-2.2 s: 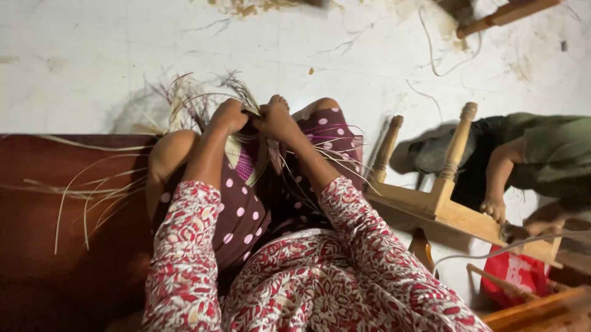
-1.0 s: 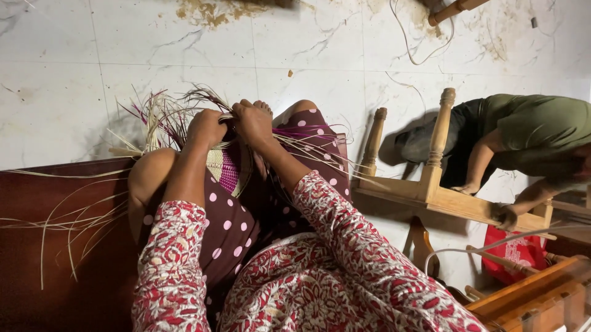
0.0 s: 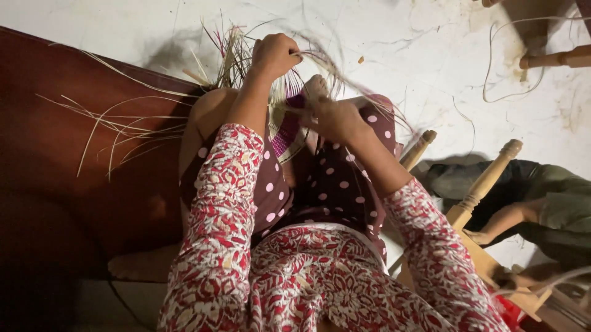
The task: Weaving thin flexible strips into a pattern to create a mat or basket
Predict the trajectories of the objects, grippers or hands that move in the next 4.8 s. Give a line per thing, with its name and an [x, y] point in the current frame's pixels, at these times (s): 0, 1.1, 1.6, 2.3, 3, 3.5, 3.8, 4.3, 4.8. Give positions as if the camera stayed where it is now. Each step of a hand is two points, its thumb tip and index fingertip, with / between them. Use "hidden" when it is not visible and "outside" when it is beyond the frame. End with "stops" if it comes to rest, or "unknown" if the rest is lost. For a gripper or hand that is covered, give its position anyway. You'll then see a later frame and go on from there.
purple and cream woven straw piece: [287, 118] [286, 123] [288, 122] [288, 126] [288, 122] [288, 124] [289, 122] [294, 130] [295, 132]
left hand: [301, 58]/[295, 62] [268, 22]/[276, 16] [255, 23]/[264, 20] [253, 24]/[264, 23] [235, 4]/outside [308, 51]/[307, 36] [285, 41]/[260, 1] [313, 88]/[322, 85] [318, 70]/[322, 65]
right hand: [298, 123]/[302, 97] [352, 174]/[341, 158] [354, 172]/[340, 160] [389, 133]/[390, 135] [374, 217]/[375, 214] [377, 154]/[376, 154] [344, 121]/[336, 123] [343, 114]/[337, 119] [328, 99]/[322, 97]

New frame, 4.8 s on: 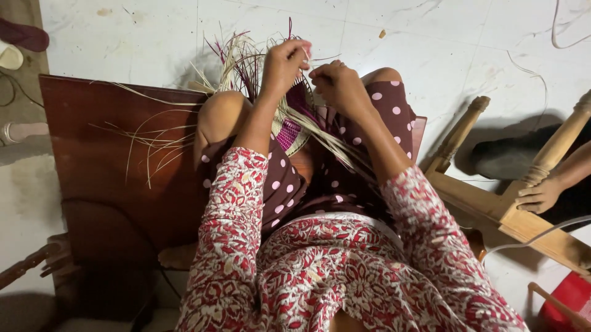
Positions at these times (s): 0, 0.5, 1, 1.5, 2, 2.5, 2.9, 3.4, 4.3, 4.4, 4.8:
left hand: [306, 54]/[311, 48] [313, 57]/[319, 44] [298, 67]/[300, 65] [297, 79]/[296, 89] [334, 53]/[337, 52] [305, 72]/[305, 72] [301, 72]/[303, 81] [313, 58]/[314, 56] [313, 55]/[315, 53] [304, 66]/[300, 79] [323, 50]/[324, 54]
right hand: [319, 81]/[313, 81] [309, 72]/[309, 81] [306, 74]/[306, 80] [303, 76]/[304, 79] [306, 70]/[307, 79] [304, 73]/[302, 80] [305, 79]/[303, 80] [302, 70]/[301, 78] [303, 71]/[301, 76] [300, 69]/[301, 79] [303, 72]/[307, 62]

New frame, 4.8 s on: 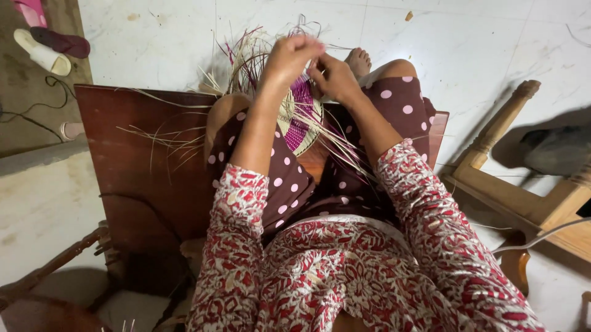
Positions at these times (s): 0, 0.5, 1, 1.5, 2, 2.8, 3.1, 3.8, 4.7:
left hand: [324, 50]/[326, 54] [329, 75]/[340, 69] [312, 54]/[324, 24] [307, 73]/[302, 78] [250, 47]/[259, 51] [283, 87]/[286, 95] [259, 95]/[265, 95] [257, 98]/[265, 97] [262, 97]/[266, 94]
right hand: [309, 71]/[315, 60] [313, 66]/[313, 74] [312, 59]/[308, 66] [308, 70]/[309, 74] [305, 82]/[307, 74] [312, 76]/[307, 69] [303, 78]/[304, 71] [294, 77]/[297, 73] [280, 88]/[275, 84]

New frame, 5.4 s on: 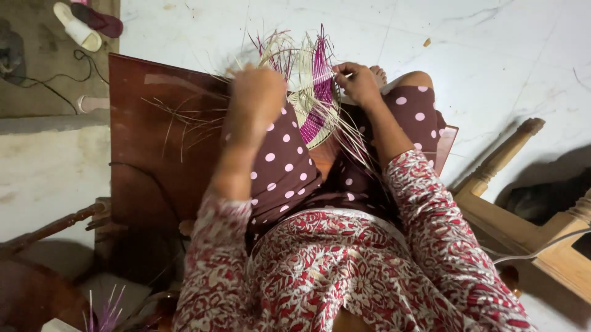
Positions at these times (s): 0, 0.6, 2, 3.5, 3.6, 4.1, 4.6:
left hand: [285, 83]/[275, 99] [291, 90]/[292, 92] [291, 95]/[291, 98] [285, 70]/[289, 71] [289, 77]/[290, 85] [307, 90]/[297, 85] [309, 71]/[306, 75]
right hand: [335, 76]/[333, 74] [338, 83]/[335, 77] [346, 93]/[343, 86] [336, 93]/[336, 89] [336, 93]/[334, 89] [335, 94]/[336, 90] [334, 93]/[339, 87]

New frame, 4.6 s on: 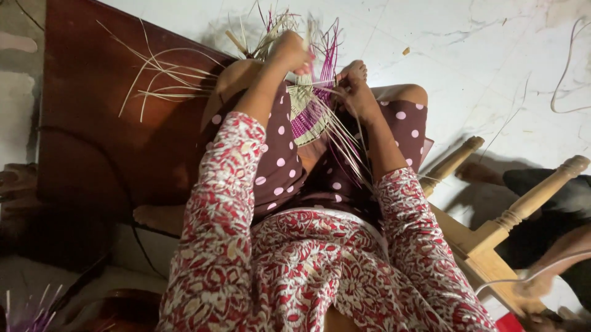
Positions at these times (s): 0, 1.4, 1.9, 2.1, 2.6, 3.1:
single thin cream strip: [360, 129] [367, 142] [371, 141] [380, 142] [376, 126] [372, 132]
left hand: [311, 57]/[307, 61] [290, 60]/[292, 68] [290, 75]/[287, 85] [293, 77]/[288, 85] [296, 79]/[296, 81] [295, 81]/[296, 83]
right hand: [333, 86]/[340, 81] [299, 70]/[295, 76] [297, 80]/[304, 88] [297, 89]/[302, 87] [304, 76]/[307, 79] [300, 74]/[308, 76]

